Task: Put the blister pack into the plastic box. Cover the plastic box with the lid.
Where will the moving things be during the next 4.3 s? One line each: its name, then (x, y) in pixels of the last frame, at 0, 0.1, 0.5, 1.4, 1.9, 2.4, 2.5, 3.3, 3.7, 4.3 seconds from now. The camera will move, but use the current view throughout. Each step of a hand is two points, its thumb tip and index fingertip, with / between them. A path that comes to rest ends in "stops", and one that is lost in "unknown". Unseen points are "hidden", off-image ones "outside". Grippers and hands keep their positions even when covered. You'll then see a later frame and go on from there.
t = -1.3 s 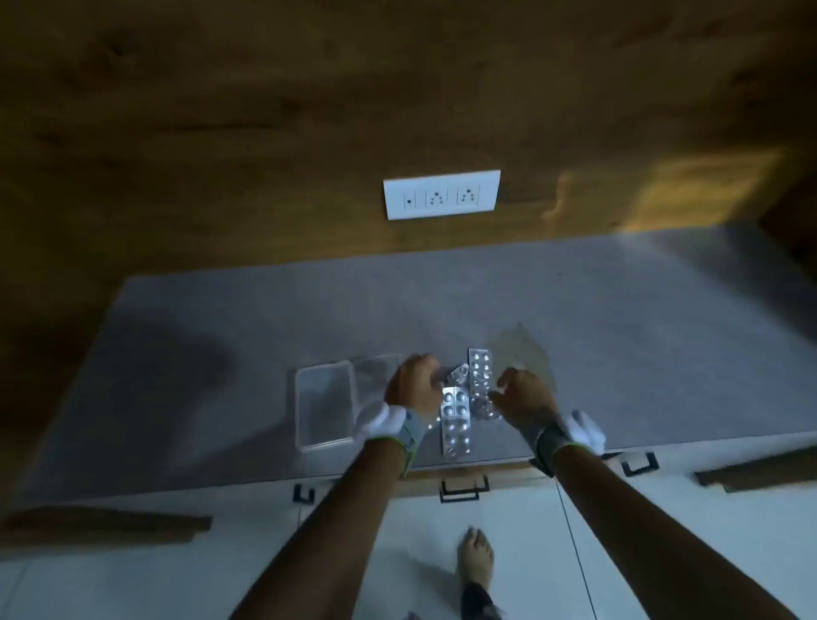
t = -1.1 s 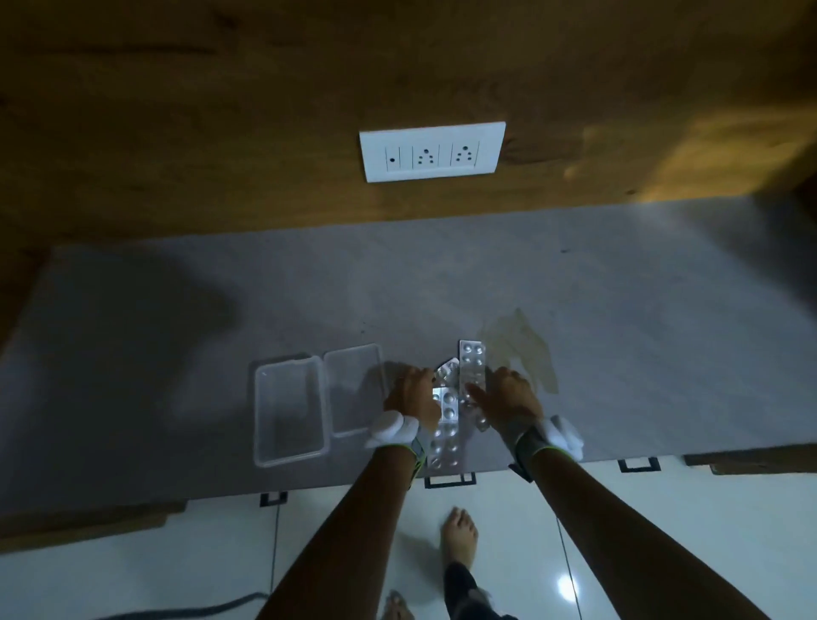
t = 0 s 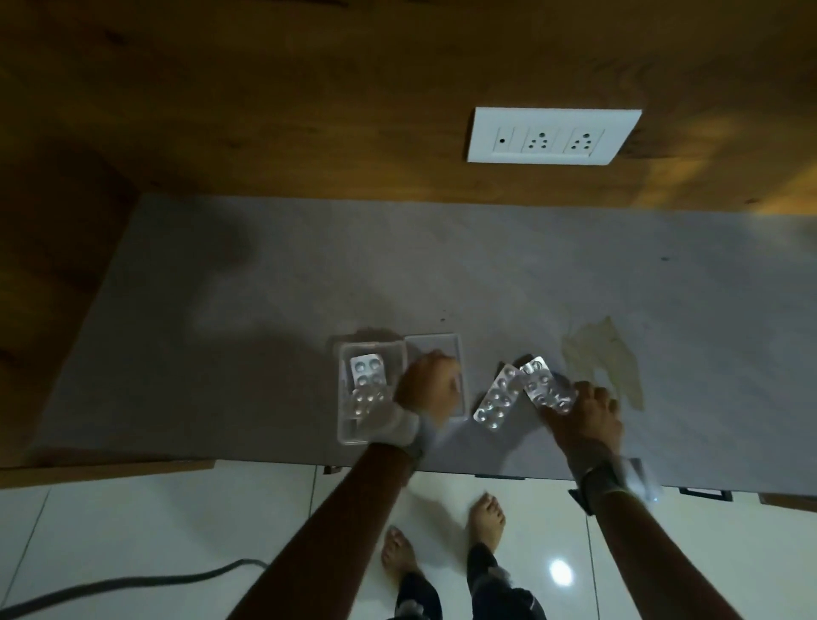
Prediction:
clear plastic box: (370, 390) (370, 390) (370, 390) (370, 390) (370, 390) (379, 387) (380, 384) (389, 379) (394, 379) (473, 378)
clear plastic lid: (437, 364) (437, 364) (437, 364) (437, 364) (437, 364) (446, 375) (463, 361) (388, 373) (392, 376) (474, 380)
silver blister pack: (499, 395) (513, 388) (497, 370) hidden hidden hidden hidden hidden hidden hidden
silver blister pack: (546, 387) (550, 391) (569, 385) (372, 382) (380, 388) (378, 385) (379, 385) (385, 380) (389, 382) (465, 387)
left hand: (455, 378)/(456, 378) (504, 416)/(498, 395) (490, 372)/(484, 370) (348, 397)/(355, 379) (351, 389)/(359, 381) (346, 385)/(345, 344) (349, 379)/(343, 346) (350, 381)/(347, 377) (355, 382)/(359, 386) (440, 391)/(442, 380)
right hand: (538, 406)/(564, 392) (544, 410)/(566, 389) (578, 398)/(581, 402) (392, 401)/(406, 397) (397, 377)/(416, 395) (475, 386)/(480, 365) (490, 374)/(495, 360) (421, 381)/(420, 365) (417, 382)/(426, 365) (510, 398)/(502, 380)

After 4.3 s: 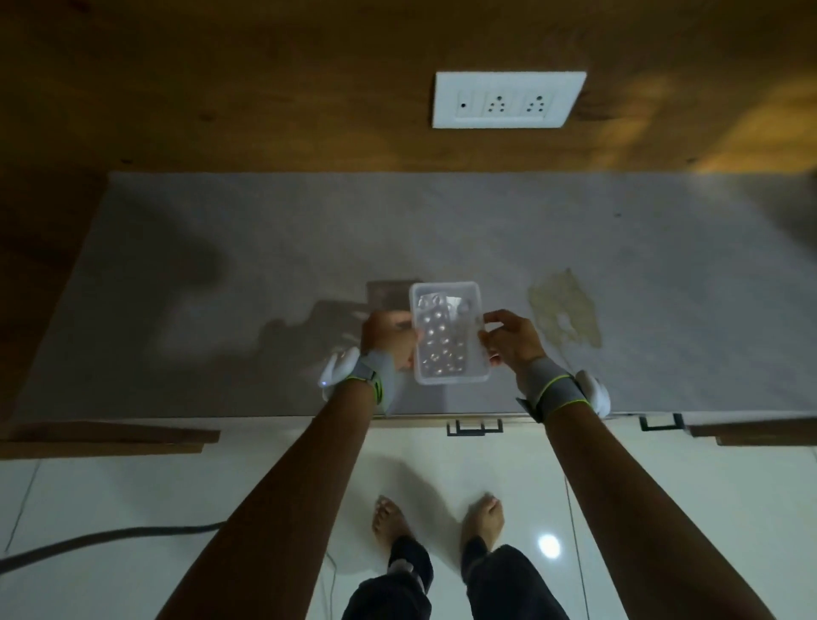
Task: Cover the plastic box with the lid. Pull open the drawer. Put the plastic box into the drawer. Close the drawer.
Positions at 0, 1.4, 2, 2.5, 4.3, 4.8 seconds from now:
clear plastic box: (449, 334) (469, 271) stops
clear plastic lid: (449, 331) (489, 308) stops
silver blister pack: (440, 336) (493, 334) stops
wood-front drawer with black handle: (474, 423) (480, 420) (497, 495) (522, 603) (505, 567) (491, 496)
left hand: (416, 334)/(418, 326) (484, 451)/(483, 430) unknown
right hand: (481, 338)/(473, 323) (526, 427)/(539, 420) unknown

